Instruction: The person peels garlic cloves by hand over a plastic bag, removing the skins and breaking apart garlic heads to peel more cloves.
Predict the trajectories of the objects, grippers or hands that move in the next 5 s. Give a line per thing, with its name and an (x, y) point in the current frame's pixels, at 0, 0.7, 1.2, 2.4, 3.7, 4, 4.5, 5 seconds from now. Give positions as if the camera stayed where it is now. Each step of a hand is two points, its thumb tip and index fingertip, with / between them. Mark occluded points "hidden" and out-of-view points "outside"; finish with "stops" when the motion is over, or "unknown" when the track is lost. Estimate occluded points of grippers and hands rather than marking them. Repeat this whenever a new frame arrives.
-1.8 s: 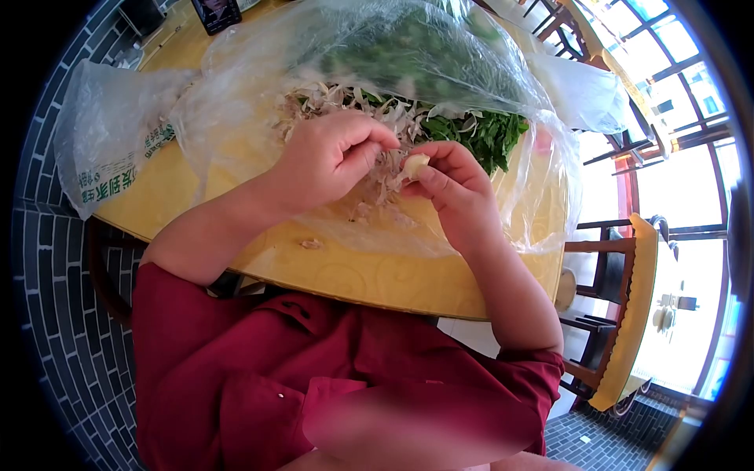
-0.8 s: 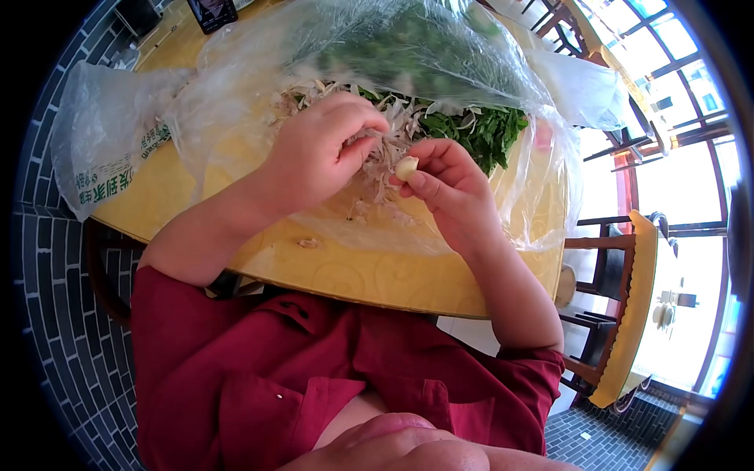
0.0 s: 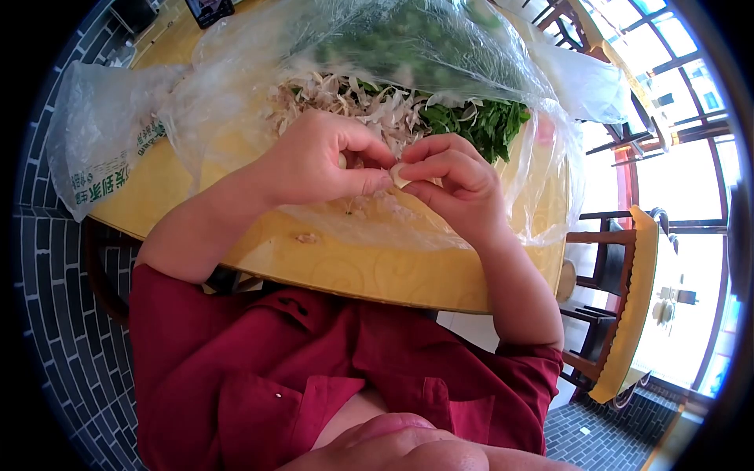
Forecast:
pale garlic clove: (399, 175) (395, 189) (395, 179) (418, 165) (394, 181) (391, 183) (390, 182) (405, 165)
left hand: (381, 185)/(385, 163) (373, 193)/(383, 180) (374, 179)/(378, 170) (367, 163)/(371, 158) (383, 179)/(382, 169) (378, 178)/(382, 170) (375, 178)/(378, 172) (362, 145)/(366, 134)
right hand: (407, 186)/(407, 173) (405, 199)/(402, 192) (407, 188)/(404, 179) (408, 174)/(416, 150) (394, 195)/(401, 150) (388, 195)/(398, 158) (389, 195)/(397, 158) (404, 175)/(409, 153)

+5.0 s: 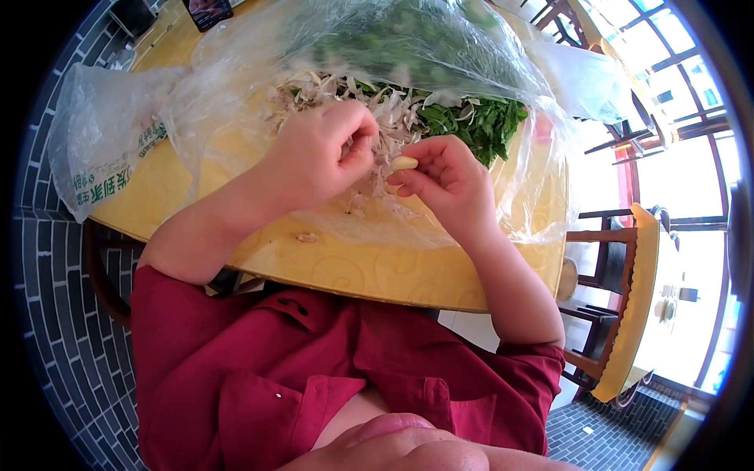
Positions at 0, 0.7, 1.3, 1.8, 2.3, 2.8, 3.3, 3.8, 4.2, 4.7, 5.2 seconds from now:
pale garlic clove: (404, 164) (410, 160) (402, 164) (403, 164) (400, 166) (401, 164) (407, 158) (422, 148) (428, 156) (422, 189) hidden
left hand: (361, 144)/(365, 133) (381, 160)/(390, 144) (379, 168)/(392, 155) (381, 168)/(393, 152) (378, 166)/(391, 155) (376, 163)/(378, 157) (361, 145)/(367, 140) (353, 129)/(372, 121) (382, 136)/(392, 114) (380, 152)/(398, 108) (391, 213)/(437, 162)
right hand: (404, 174)/(408, 152) (426, 151)/(409, 147) (417, 156)/(406, 153) (418, 155)/(406, 152) (413, 158)/(405, 152) (404, 165)/(406, 154) (413, 158)/(413, 149) (438, 148)/(421, 131) (442, 141)/(424, 138) (422, 169)/(409, 163) (382, 203)/(379, 200)

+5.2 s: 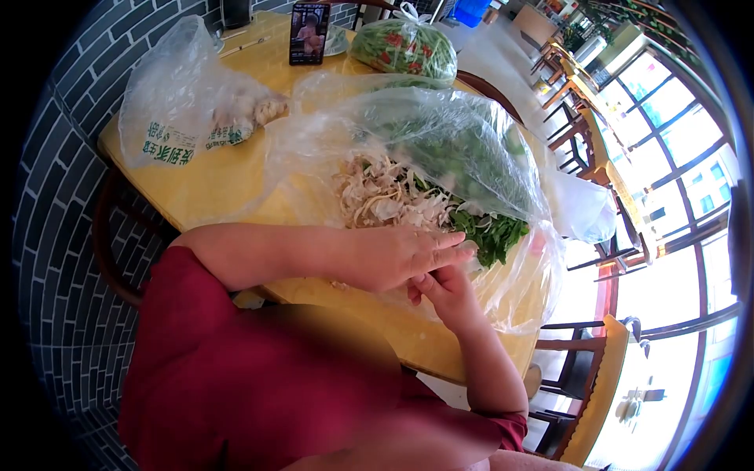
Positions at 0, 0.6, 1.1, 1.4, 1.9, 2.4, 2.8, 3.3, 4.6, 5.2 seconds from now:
pile of garlic skins: (386, 198) (386, 198) (386, 187) (374, 187) (378, 187) (397, 235) (384, 199) (419, 193) (386, 194) (386, 194)
left hand: (419, 282)/(464, 254) (419, 258)/(460, 236) (406, 261)/(444, 250) (401, 267)/(438, 256) (406, 261)/(419, 254) (409, 210)/(424, 205) (402, 282)/(423, 280) (392, 179)/(404, 167) (342, 263)/(361, 254) (338, 287)/(343, 283)
right hand: (414, 274)/(410, 271) (530, 238)/(519, 233) (598, 207)/(591, 198) (563, 210)/(564, 195) (544, 293)/(552, 278) (442, 346)/(451, 326) (443, 344)/(448, 323) (441, 344)/(445, 327) (432, 323)/(438, 302) (420, 315)/(417, 298)

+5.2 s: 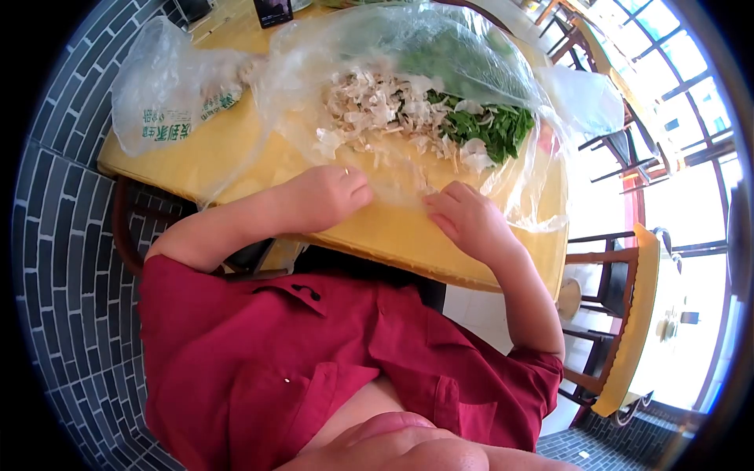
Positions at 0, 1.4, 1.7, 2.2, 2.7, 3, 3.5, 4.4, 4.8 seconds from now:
whole garlic head: hidden hidden hidden hidden (118, 88) (181, 53) (420, 128) (413, 157) (409, 166)
left hand: (351, 204)/(356, 199) (194, 89)/(194, 84) (201, 87)/(200, 81) (208, 89)/(205, 78) (126, 94)/(118, 75) (191, 74)/(190, 30) (419, 157)/(432, 117) (419, 180)/(439, 131) (422, 185)/(434, 149)
right hand: (438, 217)/(432, 200) (434, 215)/(430, 207) (436, 212)/(434, 205) (439, 212)/(437, 206) (436, 215)/(435, 209) (432, 231)/(422, 224) (443, 153)/(447, 135) (414, 171)/(425, 156) (406, 174)/(413, 166)

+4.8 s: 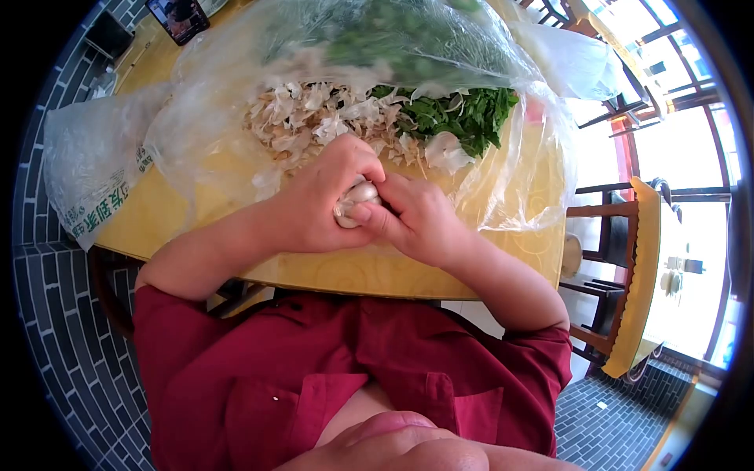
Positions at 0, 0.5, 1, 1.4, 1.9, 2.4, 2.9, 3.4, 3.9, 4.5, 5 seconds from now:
whole garlic head: (356, 204) (353, 205) (338, 180) (309, 164) (330, 172) (333, 175) (334, 175) (329, 173) (315, 170) (331, 172) (334, 177)
small garlic clove: hidden hidden (370, 181) (381, 163) (372, 170) (370, 174) (372, 177) (378, 170) (376, 167) (371, 176) (375, 168)
left hand: (377, 222)/(382, 180) (376, 216)/(382, 174) (367, 200)/(361, 158) (345, 158)/(349, 152) (354, 174)/(356, 159) (350, 175)/(356, 162) (348, 175)/(352, 165) (347, 172)/(347, 162) (352, 158)/(353, 151) (354, 181)/(356, 167) (357, 179)/(361, 167)
right hand: (352, 219)/(364, 194) (357, 202)/(373, 201) (378, 183)/(368, 197) (386, 166)/(370, 148) (374, 186)/(381, 161) (368, 192)/(383, 172) (369, 191)/(378, 177) (376, 182)/(380, 161) (379, 178)/(374, 155) (376, 188)/(378, 167) (373, 182)/(383, 164)

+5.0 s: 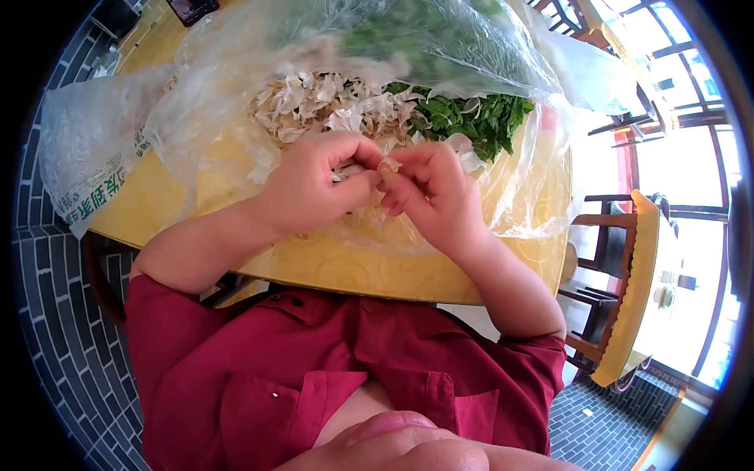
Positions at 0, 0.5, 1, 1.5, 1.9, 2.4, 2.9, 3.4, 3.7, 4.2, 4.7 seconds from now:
whole garlic head: (345, 173) hidden hidden hidden hidden hidden hidden hidden hidden hidden (331, 197)
small garlic clove: (389, 167) (393, 166) (384, 177) (384, 182) (386, 175) (385, 176) (383, 179) (382, 181) (385, 179) (385, 175) (391, 168)
left hand: (369, 177)/(373, 165) (356, 194)/(363, 177) (366, 176)/(370, 164) (367, 179)/(370, 172) (362, 169)/(368, 159) (364, 173)/(371, 168) (364, 177)/(371, 172) (364, 177)/(369, 171) (363, 176)/(371, 168) (361, 170)/(366, 163) (352, 146)/(356, 139)

